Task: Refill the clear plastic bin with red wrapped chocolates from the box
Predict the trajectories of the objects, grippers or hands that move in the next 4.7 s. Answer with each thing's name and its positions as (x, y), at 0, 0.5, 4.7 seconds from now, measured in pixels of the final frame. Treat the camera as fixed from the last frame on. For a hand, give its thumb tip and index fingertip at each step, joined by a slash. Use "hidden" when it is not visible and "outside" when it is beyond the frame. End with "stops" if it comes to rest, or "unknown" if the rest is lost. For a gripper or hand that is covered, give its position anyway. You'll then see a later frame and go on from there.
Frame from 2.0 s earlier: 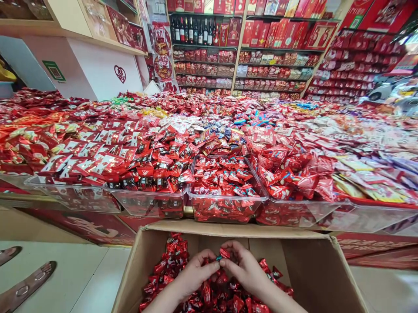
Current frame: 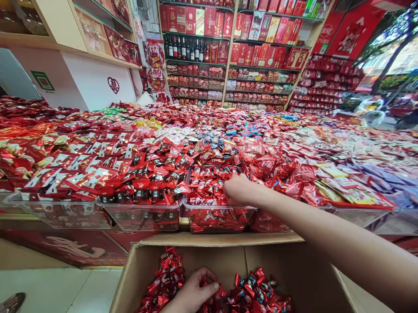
right hand: (231, 199)/(231, 198) (239, 204)/(234, 206) (233, 207)/(231, 201)

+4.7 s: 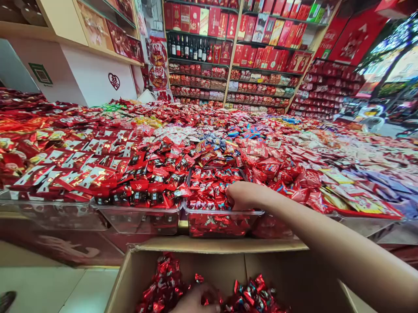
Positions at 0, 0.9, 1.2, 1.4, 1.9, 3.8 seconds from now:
red wrapped chocolate: hidden hidden hidden (207, 307) (221, 289) hidden
right hand: (236, 213)/(233, 206) (234, 208)/(235, 207) (234, 205)/(231, 200) (233, 218)/(234, 219) (226, 295)/(227, 301) (232, 304)/(233, 294)

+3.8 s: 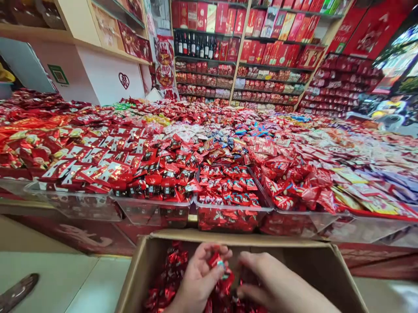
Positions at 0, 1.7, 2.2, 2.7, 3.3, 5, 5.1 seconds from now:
red wrapped chocolate: hidden hidden hidden hidden (226, 283) (220, 275) (221, 269)
right hand: (243, 290)/(243, 281) (237, 184)/(238, 188) unknown

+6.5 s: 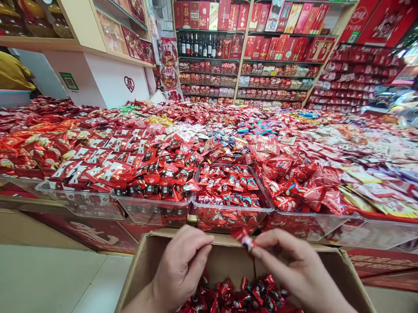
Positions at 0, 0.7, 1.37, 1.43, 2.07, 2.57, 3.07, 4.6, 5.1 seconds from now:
left hand: (207, 253)/(217, 241) (220, 213)/(207, 207) (232, 211)/(225, 201) (231, 212)/(225, 202) (208, 263)/(212, 266) unknown
right hand: (254, 252)/(254, 252) (224, 197)/(224, 199) (230, 200)/(227, 196) (231, 201)/(228, 198) (234, 260)/(222, 265) unknown

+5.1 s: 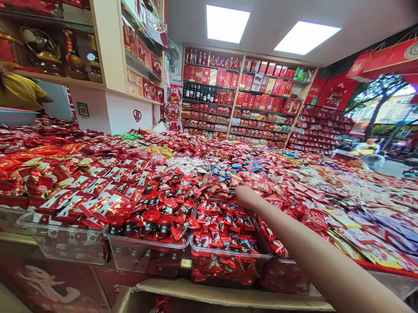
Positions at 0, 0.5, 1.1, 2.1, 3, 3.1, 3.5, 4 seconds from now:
right hand: (233, 198)/(235, 197) (241, 200)/(238, 201) outside outside (237, 196)/(234, 197) (237, 200)/(236, 202) outside outside

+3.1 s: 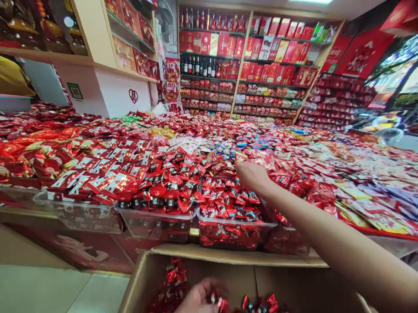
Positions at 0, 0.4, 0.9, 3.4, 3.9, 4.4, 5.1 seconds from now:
right hand: (241, 175)/(240, 176) (235, 308)/(235, 303) (234, 296)/(231, 297) unknown

